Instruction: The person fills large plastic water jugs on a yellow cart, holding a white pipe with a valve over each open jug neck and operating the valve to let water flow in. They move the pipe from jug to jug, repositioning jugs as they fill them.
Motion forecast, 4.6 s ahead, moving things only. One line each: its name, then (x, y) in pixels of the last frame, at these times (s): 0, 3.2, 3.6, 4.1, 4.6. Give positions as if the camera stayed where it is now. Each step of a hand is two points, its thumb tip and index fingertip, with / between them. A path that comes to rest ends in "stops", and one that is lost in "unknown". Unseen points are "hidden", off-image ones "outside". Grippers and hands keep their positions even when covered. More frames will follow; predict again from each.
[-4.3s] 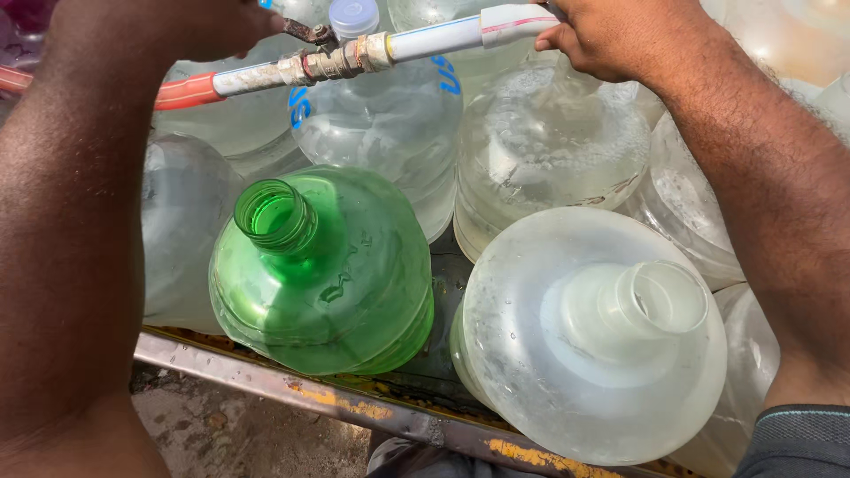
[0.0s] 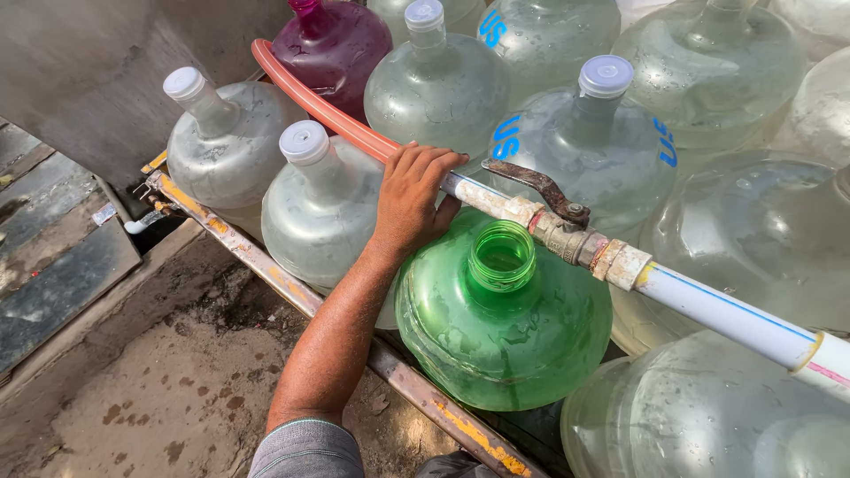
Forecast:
left hand: (454, 196)/(461, 157) (439, 198)/(448, 164) (395, 195)/(423, 157) (510, 310)/(543, 322) outside

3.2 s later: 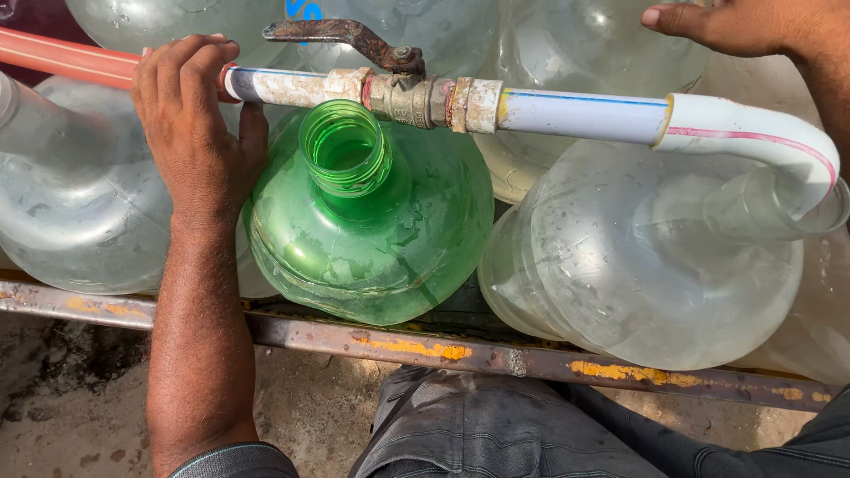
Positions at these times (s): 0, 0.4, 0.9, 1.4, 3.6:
left hand: (245, 113)/(227, 59) (180, 129)/(181, 56) (369, 202)/(408, 197) (645, 373)/(677, 370) outside

